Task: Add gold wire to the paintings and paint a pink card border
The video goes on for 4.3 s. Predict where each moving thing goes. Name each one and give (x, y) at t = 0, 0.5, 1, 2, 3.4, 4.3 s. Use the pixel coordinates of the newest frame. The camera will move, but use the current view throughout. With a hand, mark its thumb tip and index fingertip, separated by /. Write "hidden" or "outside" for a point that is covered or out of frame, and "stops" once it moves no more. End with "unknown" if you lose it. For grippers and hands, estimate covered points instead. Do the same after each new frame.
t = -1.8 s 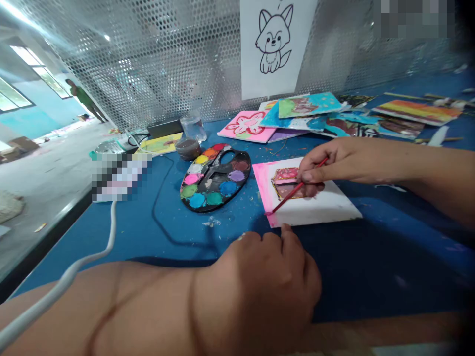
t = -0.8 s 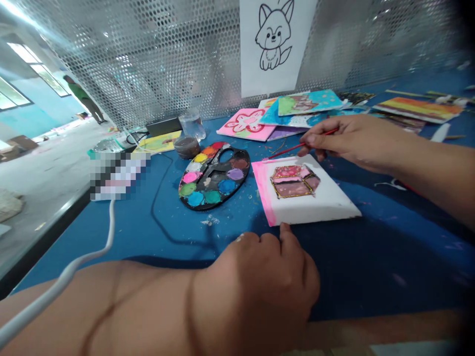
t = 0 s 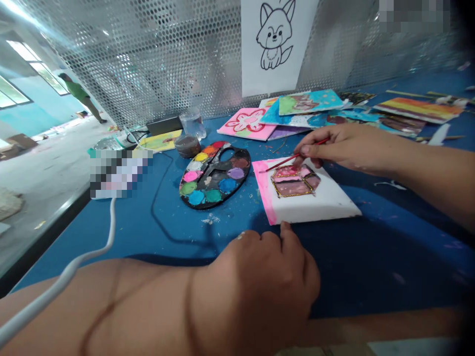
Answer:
thin red paintbrush: (294, 156) (295, 167) (303, 195) (303, 151) (300, 163) (300, 163)
right hand: (290, 159)/(297, 161) (292, 168)/(300, 172) (299, 190)/(299, 193) (304, 146)/(303, 153) (302, 153)/(303, 162) (300, 154)/(303, 164)

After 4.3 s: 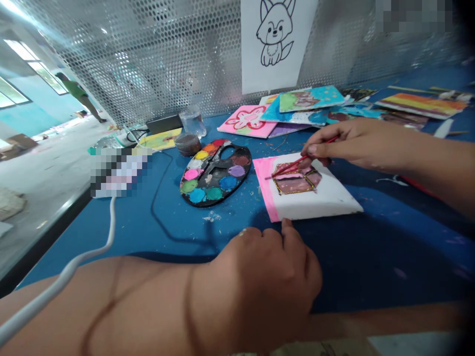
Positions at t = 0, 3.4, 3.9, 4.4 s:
thin red paintbrush: (301, 160) (195, 149) (198, 154) (277, 118)
right hand: (301, 151)/(304, 161) (196, 144)/(189, 143) (197, 147)/(192, 146) (277, 114)/(271, 115)

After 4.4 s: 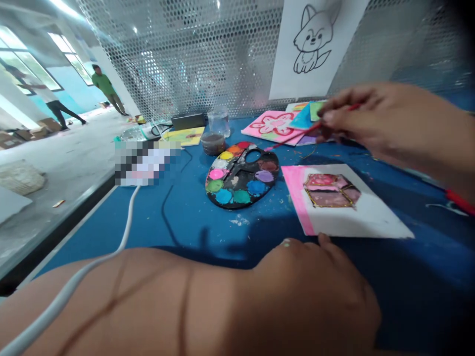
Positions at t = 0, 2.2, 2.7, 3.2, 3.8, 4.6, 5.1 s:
thin red paintbrush: (318, 126) hidden hidden hidden (367, 212) (364, 207) (351, 196)
left hand: (350, 311)/(339, 271) (349, 300)/(341, 269) (347, 298)/(333, 267) (350, 299)/(333, 266) (350, 302)/(330, 266) (344, 300)/(330, 267) (348, 301)/(333, 267)

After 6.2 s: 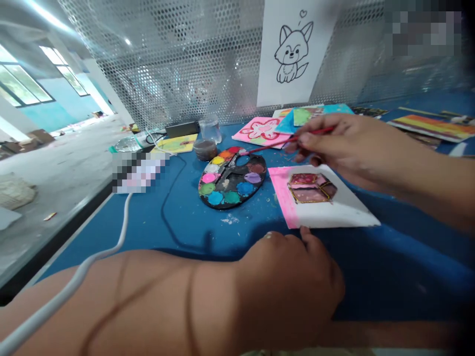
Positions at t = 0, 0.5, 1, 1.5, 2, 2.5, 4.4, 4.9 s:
thin red paintbrush: (303, 137) (214, 127) (213, 139) (205, 152) stops
left hand: (327, 287)/(319, 256) (327, 273)/(324, 260) (329, 276)/(325, 259) (327, 276)/(324, 257) (330, 278)/(327, 259) (328, 281)/(326, 260) (333, 282)/(329, 265) (329, 282)/(329, 264)
right hand: (291, 140)/(293, 138) (214, 124)/(217, 119) (205, 130)/(211, 127) (200, 146)/(207, 143) (200, 147)/(207, 143) (200, 148)/(206, 144) (199, 150)/(205, 147) (198, 146)/(207, 143)

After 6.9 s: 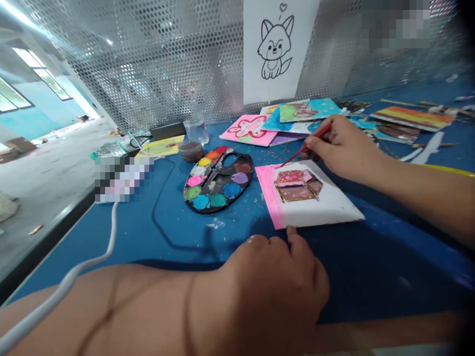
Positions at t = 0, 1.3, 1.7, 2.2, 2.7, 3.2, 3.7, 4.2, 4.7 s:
thin red paintbrush: (304, 147) (309, 145) (302, 155) (323, 147) (306, 155) (330, 143) (313, 155) (298, 158) (311, 148)
left hand: (319, 292)/(306, 258) (327, 293)/(299, 259) (322, 292)/(299, 257) (326, 294)/(300, 256) (308, 283)/(299, 258) (313, 285)/(296, 259) (322, 296)/(297, 259) (316, 292)/(296, 260) (324, 292)/(297, 260)
right hand: (305, 143)/(314, 136) (303, 136)/(320, 139) (298, 149)/(308, 153) (317, 136)/(332, 140) (302, 145)/(319, 155) (325, 133)/(342, 140) (314, 142)/(330, 147) (294, 145)/(310, 154) (308, 135)/(323, 144)

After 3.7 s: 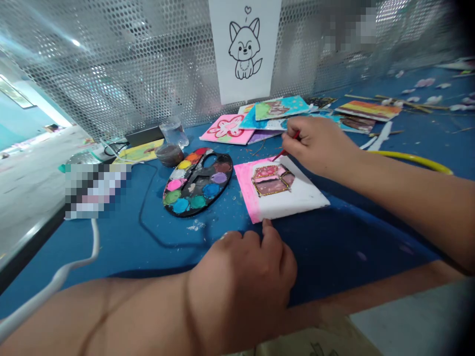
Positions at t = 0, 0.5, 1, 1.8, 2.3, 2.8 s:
thin red paintbrush: (284, 150) (270, 155) (281, 145) (269, 152) (307, 120) (186, 129)
left hand: (297, 281)/(276, 250) (292, 278)/(275, 251) (297, 277)/(276, 251) (282, 271)/(277, 249) (296, 277)/(277, 249) (291, 269)/(284, 246)
right hand: (284, 138)/(296, 143) (265, 143)/(279, 150) (277, 132)/(290, 140) (267, 140)/(282, 147) (302, 111)/(316, 120) (180, 124)/(190, 124)

